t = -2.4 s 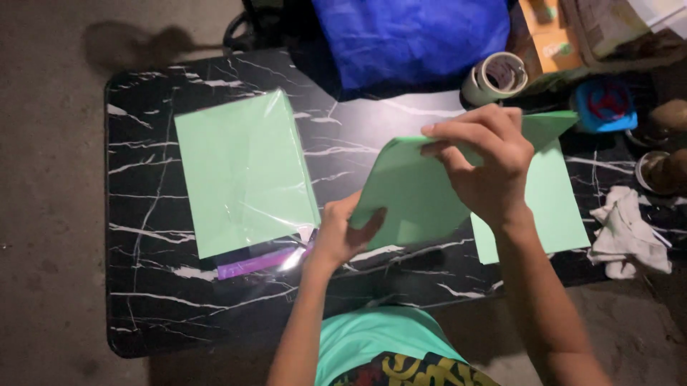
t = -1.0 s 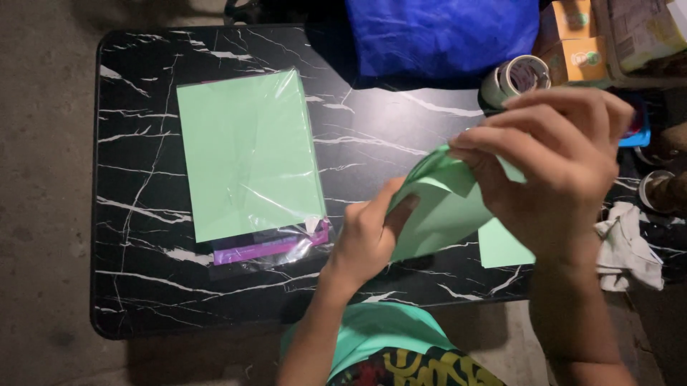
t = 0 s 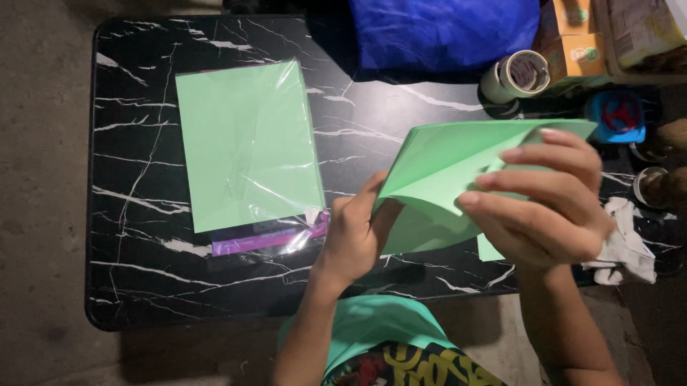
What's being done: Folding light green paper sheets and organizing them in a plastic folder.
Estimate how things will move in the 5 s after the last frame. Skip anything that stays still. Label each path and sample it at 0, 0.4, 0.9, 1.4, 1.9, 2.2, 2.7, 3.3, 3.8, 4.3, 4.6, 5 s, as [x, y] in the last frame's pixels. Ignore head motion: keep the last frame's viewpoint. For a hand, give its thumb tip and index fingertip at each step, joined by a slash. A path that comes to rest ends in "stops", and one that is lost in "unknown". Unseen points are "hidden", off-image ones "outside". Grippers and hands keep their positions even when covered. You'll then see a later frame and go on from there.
stack of light green paper sheets: [467, 180] [471, 204] [460, 190] [461, 188] [470, 188] [463, 187] [430, 210] [409, 214] stops
left hand: [402, 199]/[402, 173] [412, 211]/[418, 180] [408, 206]/[411, 179] [404, 205]/[405, 180] [405, 206]/[408, 178] [403, 205]/[406, 178] [397, 165]/[398, 157] [372, 189]/[362, 154] [372, 190]/[377, 177] [367, 184]/[365, 168] [367, 186]/[370, 175] [369, 185]/[371, 175]
right hand: [462, 199]/[473, 202] [460, 167]/[482, 124] [459, 169]/[463, 156] [455, 172]/[467, 172] [458, 204]/[484, 224] [461, 212]/[488, 168] [433, 136]/[438, 123] [403, 174]/[406, 168] [389, 160]/[392, 143] [398, 157]/[388, 142] [398, 169]/[392, 161] [391, 155]/[393, 148]

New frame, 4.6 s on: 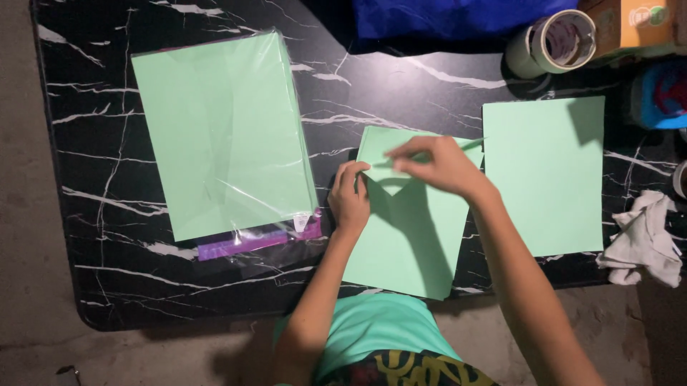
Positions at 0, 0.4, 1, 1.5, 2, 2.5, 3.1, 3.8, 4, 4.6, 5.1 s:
right hand: [395, 163]/[390, 153] [388, 142]/[392, 133] [394, 146]/[398, 146] [395, 154]/[395, 141] [394, 155]/[396, 149] [393, 159]/[390, 151] [395, 168]/[399, 162] [386, 148]/[387, 124] [385, 147]/[395, 130] [400, 157]/[384, 144] [396, 150]/[391, 137]

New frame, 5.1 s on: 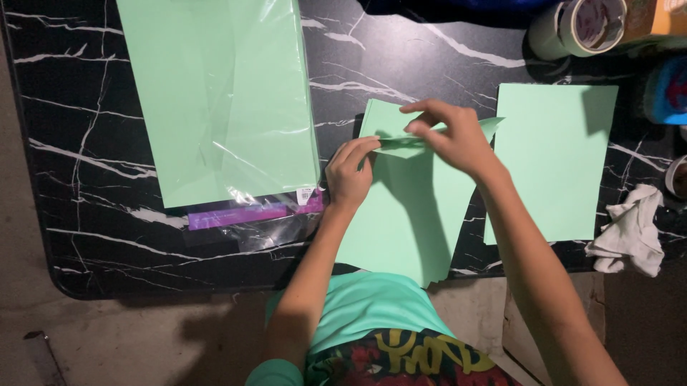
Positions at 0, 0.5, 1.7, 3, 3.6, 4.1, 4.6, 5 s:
left hand: [368, 152]/[376, 142] [371, 153]/[366, 133] [366, 152]/[373, 142] [373, 154]/[371, 143] [372, 154]/[373, 143] [368, 153]/[371, 130] [368, 153]/[375, 143] [370, 153]/[371, 136]
right hand: [408, 123]/[404, 108] [392, 123]/[395, 105] [401, 141]/[406, 135] [391, 113]/[395, 112] [393, 118]/[395, 103] [397, 117]/[393, 108] stops

